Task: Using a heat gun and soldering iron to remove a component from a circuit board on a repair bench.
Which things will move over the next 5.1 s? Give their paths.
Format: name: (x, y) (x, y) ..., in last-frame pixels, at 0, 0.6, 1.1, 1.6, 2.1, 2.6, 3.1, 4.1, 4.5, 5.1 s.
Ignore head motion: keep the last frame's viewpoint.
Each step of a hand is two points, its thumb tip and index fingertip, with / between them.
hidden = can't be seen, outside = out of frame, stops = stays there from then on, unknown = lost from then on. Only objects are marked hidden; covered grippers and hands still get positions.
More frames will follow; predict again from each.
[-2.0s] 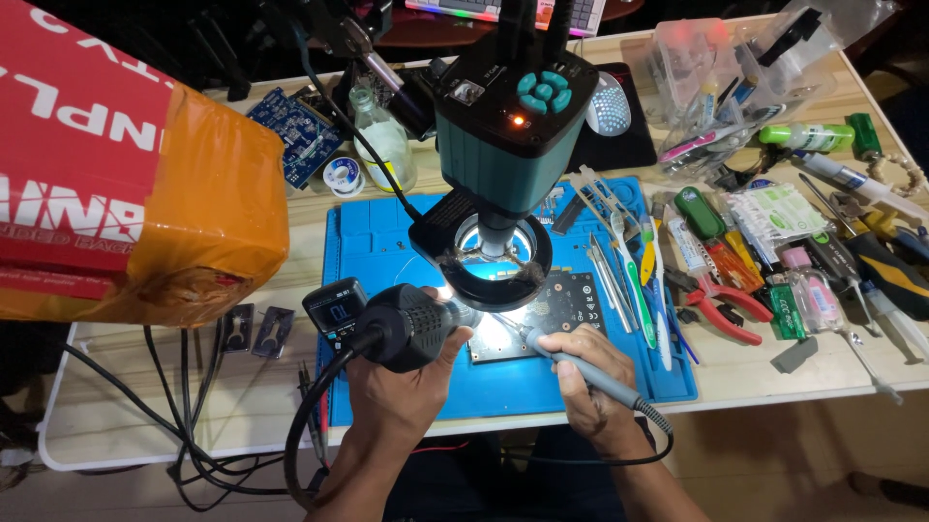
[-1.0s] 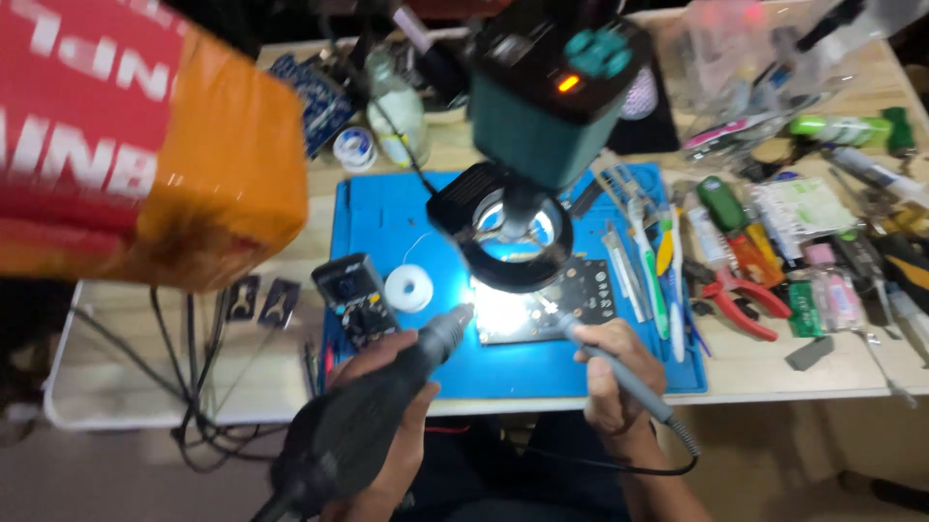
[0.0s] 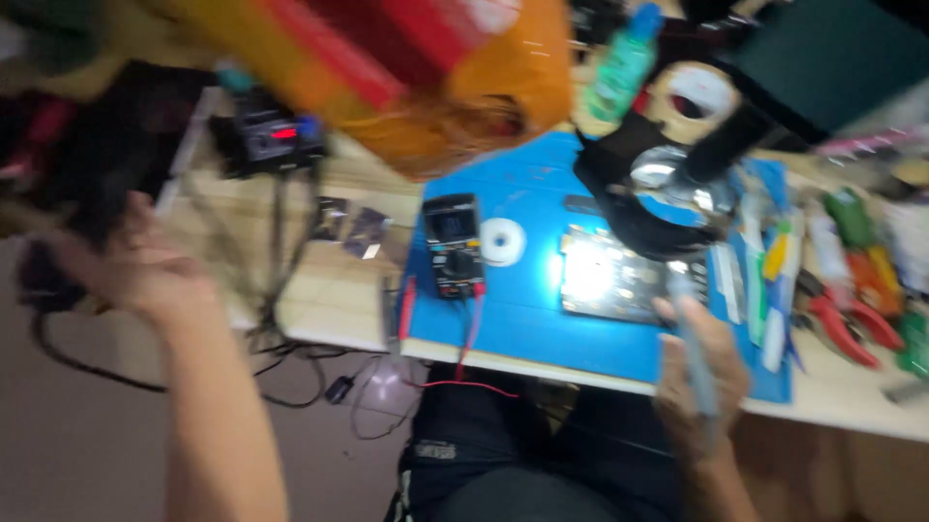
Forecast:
black heat gun: (90, 215) (180, 147) (218, 149) (213, 149) hidden hidden hidden (309, 177) stops
grey soldering iron: (694, 355) (654, 311) (683, 281) (703, 252) (720, 249) (724, 252) (740, 260) (789, 298) (777, 300) (776, 310)
black graphics card circuit board: (631, 278) (624, 271) (635, 223) (641, 213) (659, 257) (660, 261) (680, 263) (700, 260) (696, 256) (704, 262)
left hand: (61, 247)/(74, 206) (164, 177)/(169, 167) (207, 163)/(216, 147) (201, 170)/(214, 155) (243, 173)/(241, 183) (208, 215)/(229, 198) unknown
right hand: (673, 334)/(686, 305) (631, 307)/(641, 293) (712, 245)/(701, 258) (730, 221)/(722, 220) (725, 231)/(718, 225) (725, 243)/(723, 225) (729, 242)/(740, 227) (769, 272)/(796, 270) (761, 271)/(785, 268) (761, 278)/(787, 279)

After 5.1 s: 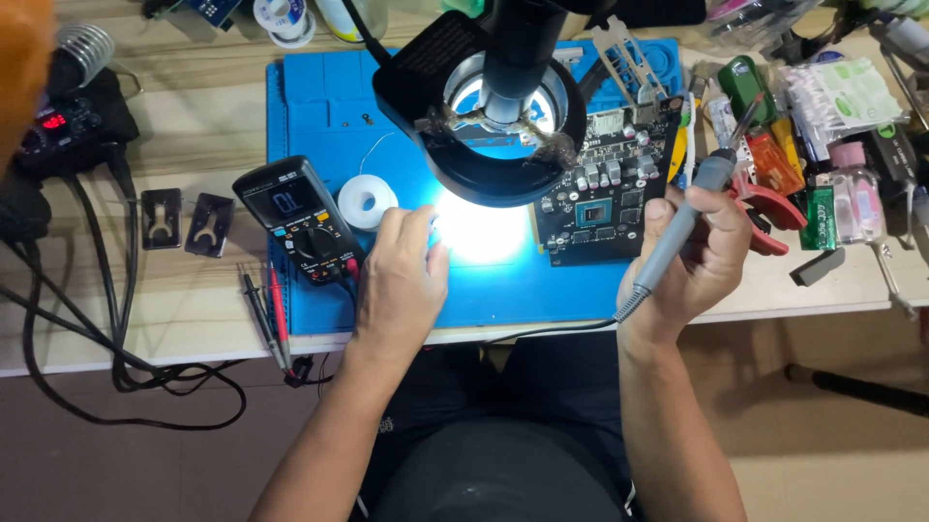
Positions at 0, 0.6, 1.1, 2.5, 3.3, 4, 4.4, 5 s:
grey soldering iron: (679, 229) (675, 231) (654, 253) (626, 263) (627, 262) (634, 257) (627, 266) (622, 274)
black graphics card circuit board: (602, 186) (597, 183) (591, 191) (562, 210) (565, 209) (571, 206) (567, 208) (563, 217)
left hand: (438, 245)/(436, 213) (454, 237)/(456, 235) (521, 206)/(528, 213) (471, 202)/(467, 209) (474, 193)/(476, 211) (429, 239)/(432, 213) (429, 280)/(439, 263) (435, 282)/(438, 281)
right hand: (660, 195)/(688, 191) (650, 203)/(678, 194) (626, 232)/(655, 225) (600, 249)/(629, 242) (600, 247)/(629, 240) (604, 243)/(634, 232) (602, 243)/(633, 233) (600, 258)/(633, 242)

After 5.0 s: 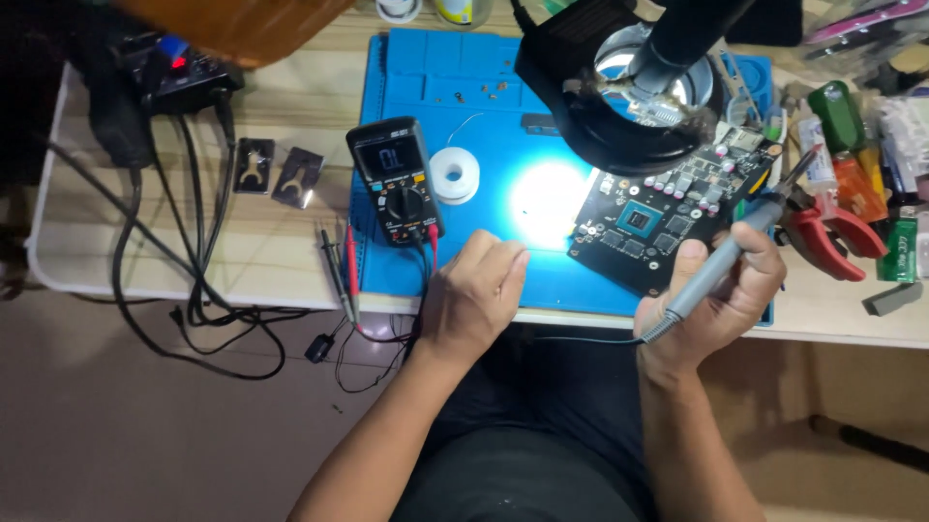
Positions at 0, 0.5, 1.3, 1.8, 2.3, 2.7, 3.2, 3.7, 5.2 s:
grey soldering iron: (718, 264) (715, 265) (717, 259) (704, 265) (715, 255) (721, 254) (717, 261) (718, 260) (796, 348)
black graphics card circuit board: (663, 203) (653, 196) (642, 208) (634, 217) (622, 224) (625, 238) (626, 251) (627, 251) (730, 280)
left hand: (520, 253)/(521, 254) (520, 251)/(517, 244) (613, 230)/(570, 212) (598, 221)/(572, 198) (585, 225)/(553, 226) (585, 231)/(558, 227) (567, 235)/(557, 214) (523, 214)/(523, 208) (628, 314)/(631, 291)
right hand: (697, 246)/(735, 233) (696, 238)/(730, 228) (694, 244)/(727, 235) (680, 246)/(717, 237) (684, 243)/(726, 227) (680, 244)/(738, 226) (675, 242)/(727, 232) (679, 238)/(732, 229) (754, 349)/(768, 332)

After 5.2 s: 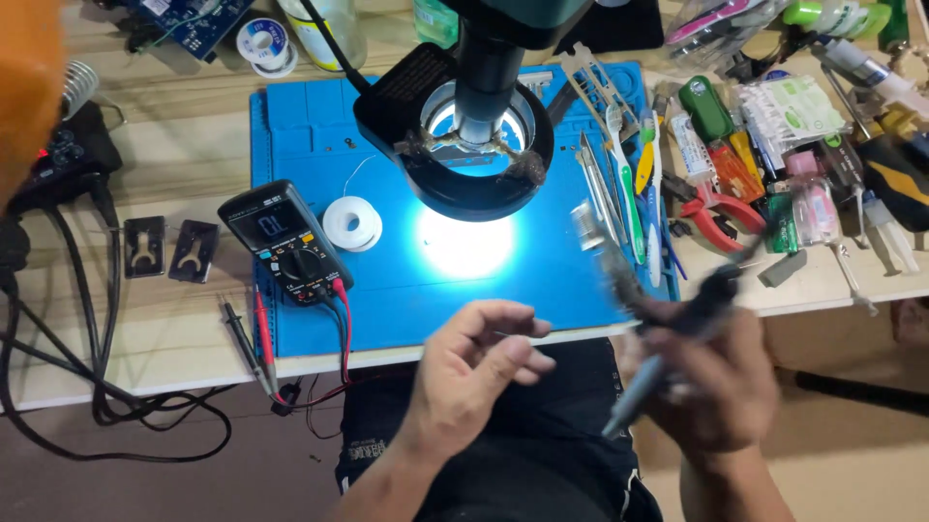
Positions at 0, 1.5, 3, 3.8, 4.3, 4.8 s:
grey soldering iron: (675, 348) (518, 338) (433, 286) stops
black graphics card circuit board: (624, 283) (535, 253) stops
left hand: (521, 340)/(528, 314) (514, 417)/(502, 383) (432, 337)/(415, 307) stops
right hand: (641, 354)/(649, 336) (518, 372)/(497, 347) (633, 253)/(636, 217) (638, 236)/(644, 214) (526, 319)/(536, 262) (540, 290)/(537, 259)

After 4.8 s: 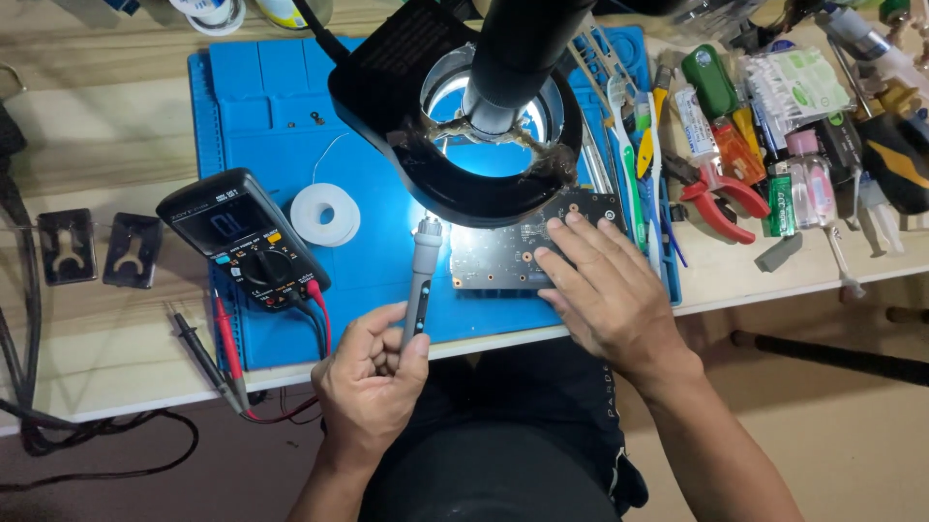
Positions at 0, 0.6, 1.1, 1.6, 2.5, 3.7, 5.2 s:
grey soldering iron: (421, 278) (423, 277) (409, 274) (464, 294) (589, 281) (617, 308) (595, 268)
black graphics card circuit board: (534, 242) (532, 243) (533, 249) (537, 251) (532, 245) (565, 257) (510, 267)
left hand: (423, 340)/(403, 308) (424, 338)/(405, 306) (412, 334)/(393, 305) (465, 351)/(449, 318) (478, 292)/(446, 259) (537, 331)/(502, 291) (444, 278)/(433, 258)
right hand: (541, 284)/(539, 251) (536, 288)/(537, 257) (536, 295)/(535, 264) (500, 370)/(494, 346) (535, 296)/(556, 283) (576, 350)/(577, 312) (548, 260)/(583, 243)

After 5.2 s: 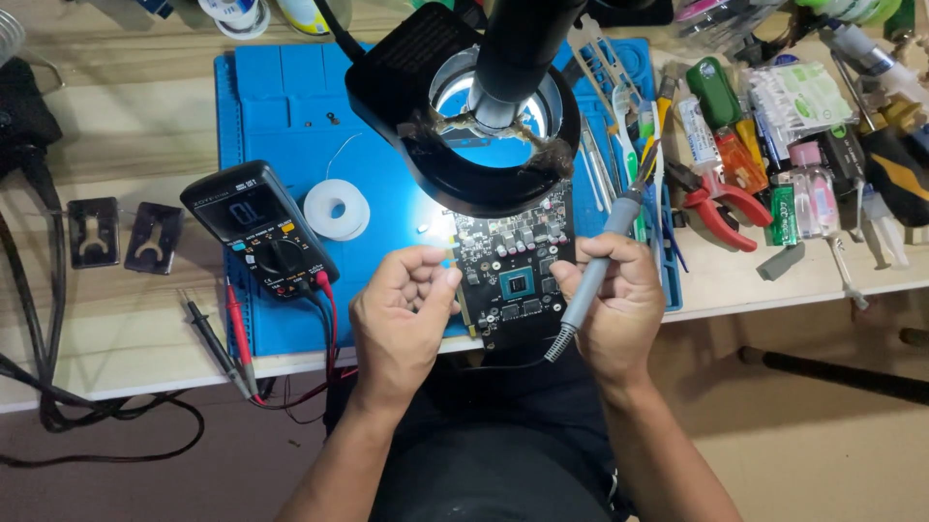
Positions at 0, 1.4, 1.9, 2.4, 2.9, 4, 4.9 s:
grey soldering iron: (598, 268) (612, 281) (623, 280) (641, 271) (637, 268) (635, 270) (616, 261)
black graphics card circuit board: (515, 264) (525, 259) (533, 260) (557, 238) (552, 237) (552, 240) (534, 242)
left hand: (451, 273)/(441, 253) (457, 254)/(447, 237) (423, 245)/(423, 233) (416, 235)/(418, 223) (435, 240)/(441, 230) (499, 208)/(494, 238) (501, 195)/(494, 211)
right hand: (552, 260)/(587, 244) (563, 278)/(600, 265) (575, 274)/(612, 265) (597, 256)/(637, 248) (589, 256)/(627, 250) (593, 258)/(631, 250) (559, 258)/(603, 243)

